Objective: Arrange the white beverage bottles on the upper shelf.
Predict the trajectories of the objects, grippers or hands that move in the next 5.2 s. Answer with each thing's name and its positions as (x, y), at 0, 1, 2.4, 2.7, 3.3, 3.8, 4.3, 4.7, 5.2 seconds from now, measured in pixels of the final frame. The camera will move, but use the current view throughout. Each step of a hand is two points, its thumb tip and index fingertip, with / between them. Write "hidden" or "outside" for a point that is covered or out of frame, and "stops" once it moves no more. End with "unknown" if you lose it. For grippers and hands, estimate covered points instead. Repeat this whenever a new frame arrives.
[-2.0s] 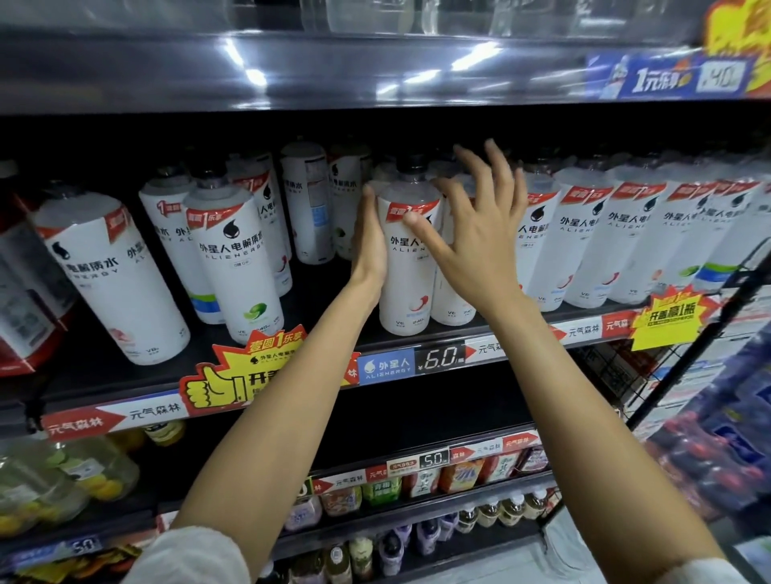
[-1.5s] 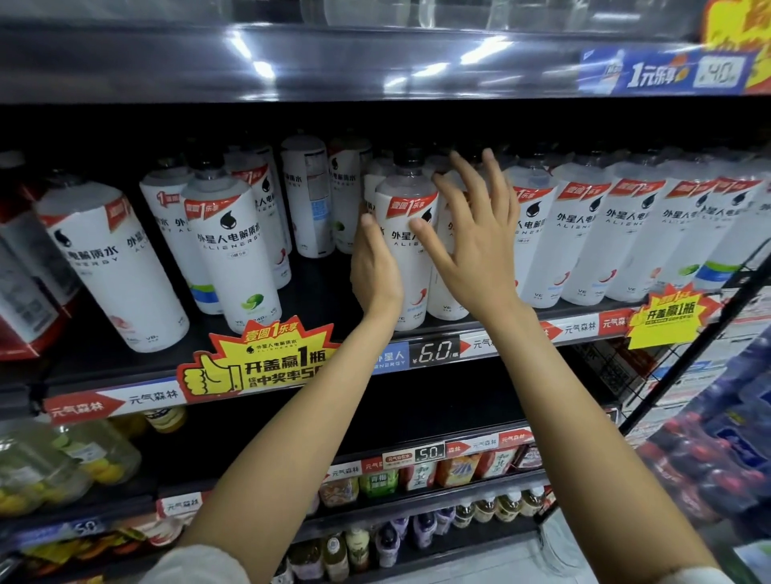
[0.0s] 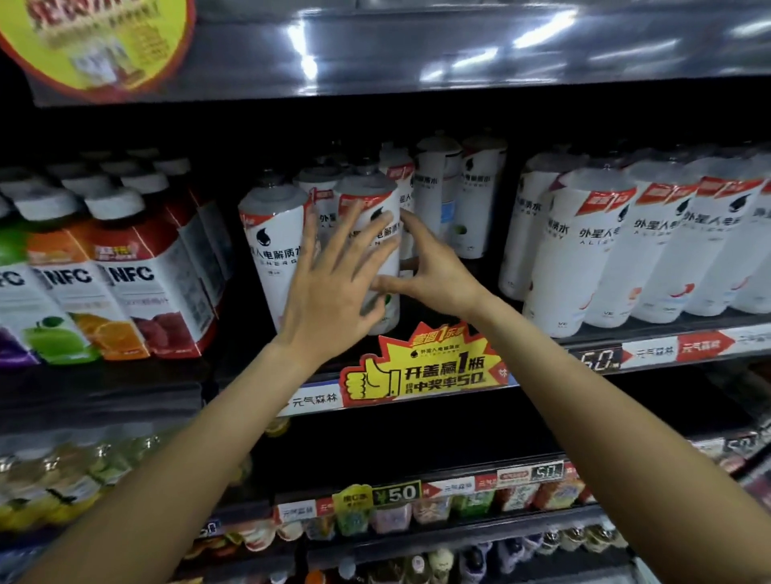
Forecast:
white bottle with lime label: (369, 244) (369, 244) (352, 255) (346, 254) (347, 251) (336, 247) (314, 242) (314, 240) (314, 235)
white bottle with red fruit label: (399, 199) (399, 199) (410, 241) (402, 242) (360, 224) stops
white bottle with blue side panel: (436, 190) (431, 197) hidden hidden hidden hidden (390, 190) stops
white bottle with lime label: (478, 196) (478, 196) (478, 196) (478, 196) (478, 196) (478, 196) (478, 196) (476, 193) (465, 187)
left hand: (385, 287)/(390, 226) (400, 269)/(385, 248) (401, 270)/(428, 224) (407, 271)/(423, 223) (420, 274)/(426, 239) (408, 267)/(401, 242) (377, 260)/(378, 233) (378, 266)/(378, 240) (382, 263)/(379, 241)
right hand: (365, 279)/(392, 205) (419, 218)/(448, 180) (396, 270)/(429, 224) (409, 258)/(417, 218) (449, 238)/(428, 215) (405, 272)/(398, 228) (407, 249)/(411, 219) (448, 226)/(483, 185) (452, 218)/(465, 156)

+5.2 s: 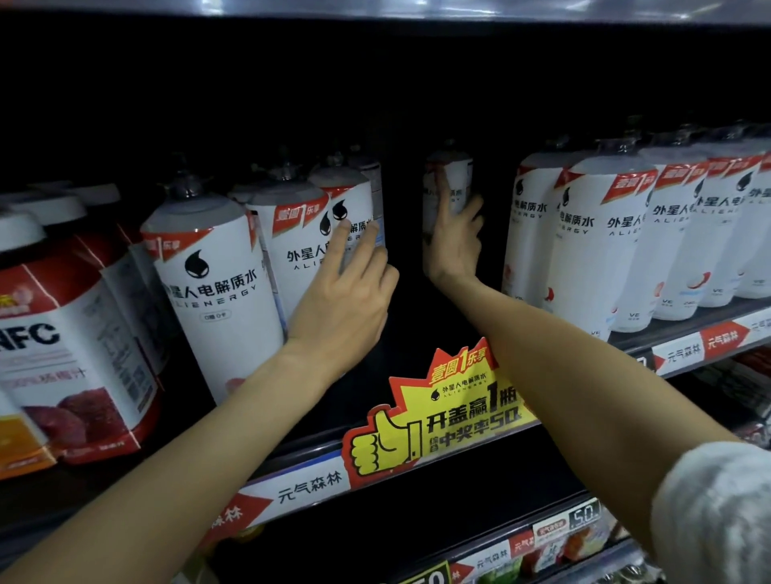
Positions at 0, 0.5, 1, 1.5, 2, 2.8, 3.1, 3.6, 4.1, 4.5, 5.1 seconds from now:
white bottle with lime label: (295, 259) (299, 255) (301, 272) (301, 272) (301, 272) (310, 280) (307, 277) stops
white bottle with red fruit label: (346, 229) (346, 229) (346, 229) (346, 229) (346, 229) (346, 229) (354, 251) (426, 253) (461, 245) (479, 241) (497, 210)
white bottle with lime label: (447, 205) (417, 224) (463, 241) (532, 258) (544, 260) (546, 255) (546, 255) (546, 255) (543, 261) stops
left hand: (378, 289)/(369, 266) (372, 297)/(370, 264) (484, 268)/(421, 192) (563, 275)/(486, 235) (572, 296)/(495, 244) (322, 321)/(319, 255) (315, 306)/(319, 250) (412, 275)/(352, 199) (473, 260)/(412, 211) (501, 263)/(442, 209) (585, 280)/(457, 194)
right hand: (437, 239)/(444, 171) (393, 222)/(449, 173) (484, 255)/(496, 203) (569, 257)/(580, 219) (563, 263)/(588, 219) (371, 264)/(390, 194) (335, 255)/(365, 189) (441, 252)/(446, 188) (550, 242)/(596, 189) (553, 240)/(599, 182) (654, 188)/(673, 149)

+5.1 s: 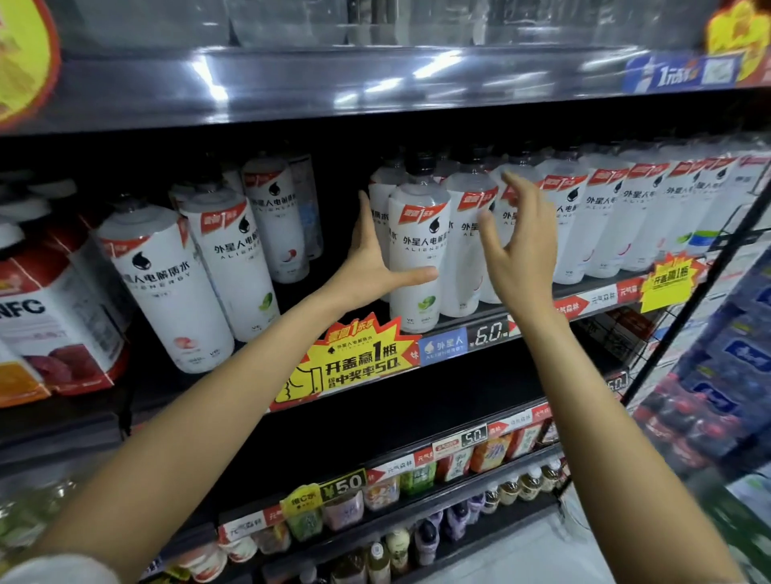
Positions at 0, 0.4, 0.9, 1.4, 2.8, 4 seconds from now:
white bottle with pink fruit label: (166, 285) (166, 285) (166, 285) (167, 288) (128, 290) (128, 290)
white bottle with red fruit label: (276, 219) (276, 219) (276, 219) (276, 219) (274, 220) (212, 291)
left hand: (439, 270)/(361, 195) (441, 268)/(380, 197) (429, 264)/(378, 197) (193, 282)/(84, 241) (248, 311)/(239, 252) (258, 285)/(133, 233)
right hand: (485, 206)/(506, 175) (457, 195)/(489, 161) (476, 217)/(491, 187) (253, 280)/(270, 215) (253, 227)/(290, 166) (284, 210)/(282, 202)

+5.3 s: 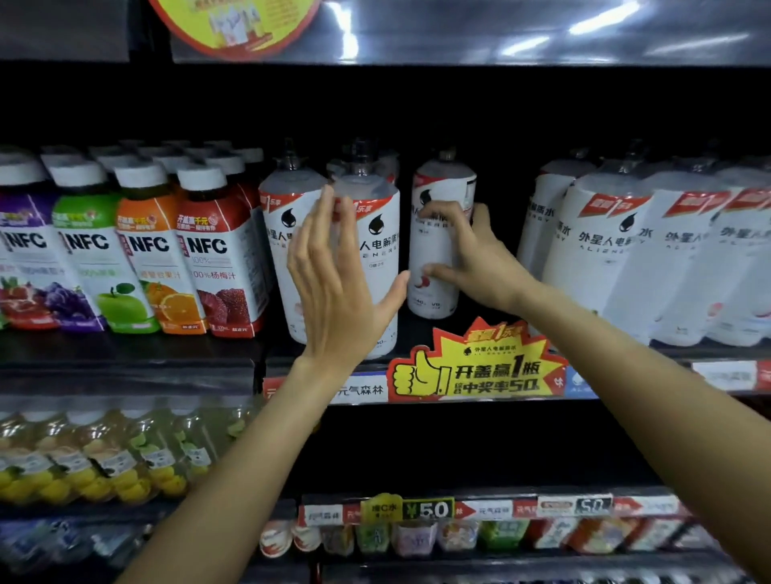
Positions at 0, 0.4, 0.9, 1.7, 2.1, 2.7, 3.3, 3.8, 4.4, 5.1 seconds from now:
white bottle with pink fruit label: (293, 241) (293, 241) (293, 241) (293, 241) (293, 241) (293, 241) (293, 241) (293, 241) (307, 240) (342, 261)
white bottle with lime label: hidden hidden (401, 175) (401, 175) (401, 175) (401, 175) (401, 175) (401, 175) (401, 175) (405, 234)
white bottle with blue side panel: (440, 237) (449, 225) (490, 233) (497, 231) (511, 189) stops
white bottle with red fruit label: (365, 259) (370, 248) (370, 248) (370, 248) (370, 248) (417, 254) (527, 255) (526, 252) (535, 252) (535, 252)
left hand: (407, 256)/(346, 195) (473, 253)/(409, 192) (507, 246)/(456, 192) (518, 244)/(460, 202) (444, 245)/(437, 210) (435, 282)/(370, 220) (504, 259)/(480, 222) (490, 199)/(471, 187) (330, 248)/(278, 201) (370, 268)/(313, 223)
right hand: (423, 266)/(422, 211) (476, 255)/(470, 209) (577, 268)/(564, 233) (582, 274)/(565, 241) (499, 273)/(491, 241) (385, 242)/(446, 186) (516, 231)/(582, 176) (504, 241)/(565, 200) (422, 264)/(429, 207) (390, 226)/(434, 156)

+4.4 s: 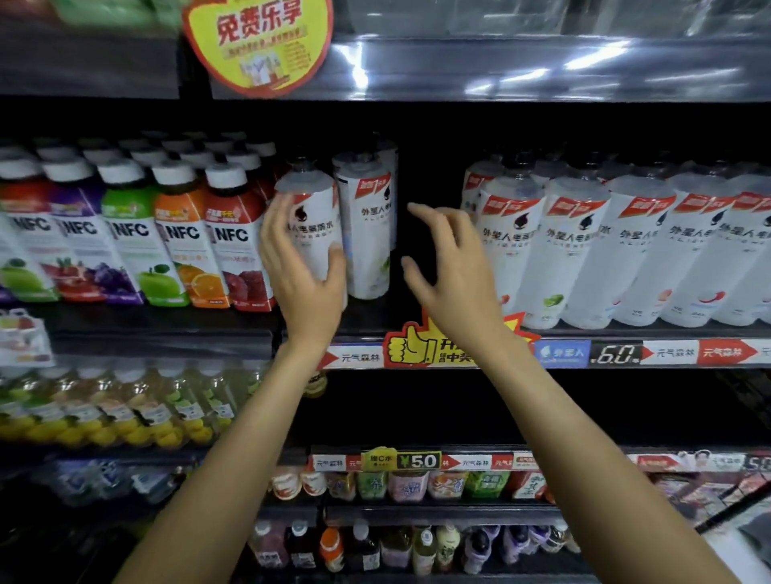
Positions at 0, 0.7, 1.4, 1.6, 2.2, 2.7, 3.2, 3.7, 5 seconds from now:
white bottle with pink fruit label: (313, 235) (344, 249) (427, 247) (425, 247) (440, 242) stops
white bottle with lime label: (366, 226) (398, 227) (407, 204) stops
white bottle with blue-green band: hidden hidden (353, 209) (353, 209) (353, 209) (343, 209) (337, 211) (306, 213) (298, 225)
white bottle with red-topped label: (389, 181) (389, 181) (389, 181) (389, 181) (389, 181) (389, 181) (389, 181) (374, 188) (370, 224)
left hand: (332, 241)/(289, 201) (367, 256)/(318, 215) (425, 225)/(390, 206) (396, 208)/(388, 203) (408, 206)/(398, 197) (360, 241)/(318, 193) (357, 235)/(314, 180) (341, 247)/(306, 193) (331, 250)/(288, 192)
right hand: (408, 255)/(416, 207) (385, 218)/(424, 156) (432, 226)/(468, 192) (429, 230)/(464, 185) (446, 229)/(468, 180) (361, 250)/(358, 216) (370, 258)/(363, 206) (372, 215)/(384, 186) (373, 230)/(384, 168)

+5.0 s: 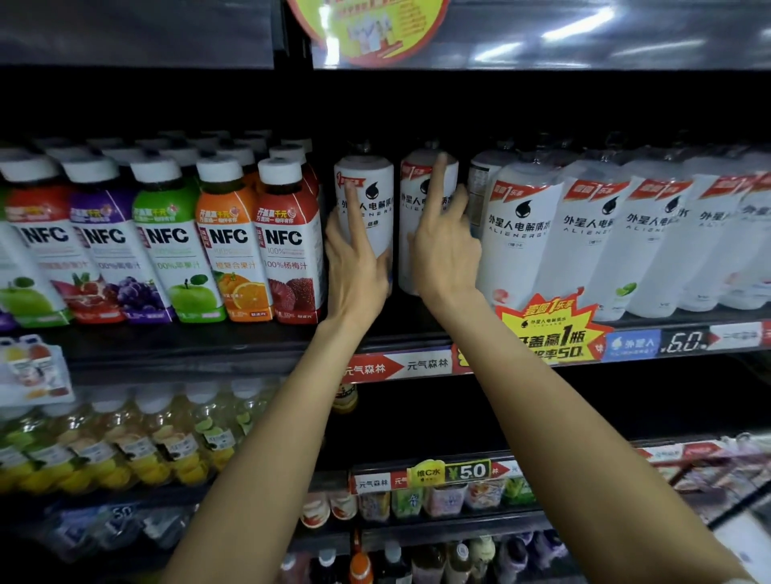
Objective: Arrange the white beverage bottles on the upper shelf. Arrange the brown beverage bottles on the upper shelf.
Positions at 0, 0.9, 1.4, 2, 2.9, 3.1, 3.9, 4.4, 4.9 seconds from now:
white bottle with blue-green band: (364, 220) (454, 247) (451, 246) (490, 233) outside hidden hidden hidden hidden
white bottle with red-topped label: (426, 219) (416, 198) (419, 180) (419, 180) hidden hidden hidden hidden hidden
left hand: (383, 250)/(344, 187) (453, 238)/(420, 216) (409, 209)/(434, 222) (402, 210)/(407, 211) outside outside outside outside outside
right hand: (431, 225)/(447, 157) (450, 213)/(481, 161) (445, 215)/(480, 169) (471, 218)/(490, 165) outside outside outside outside outside

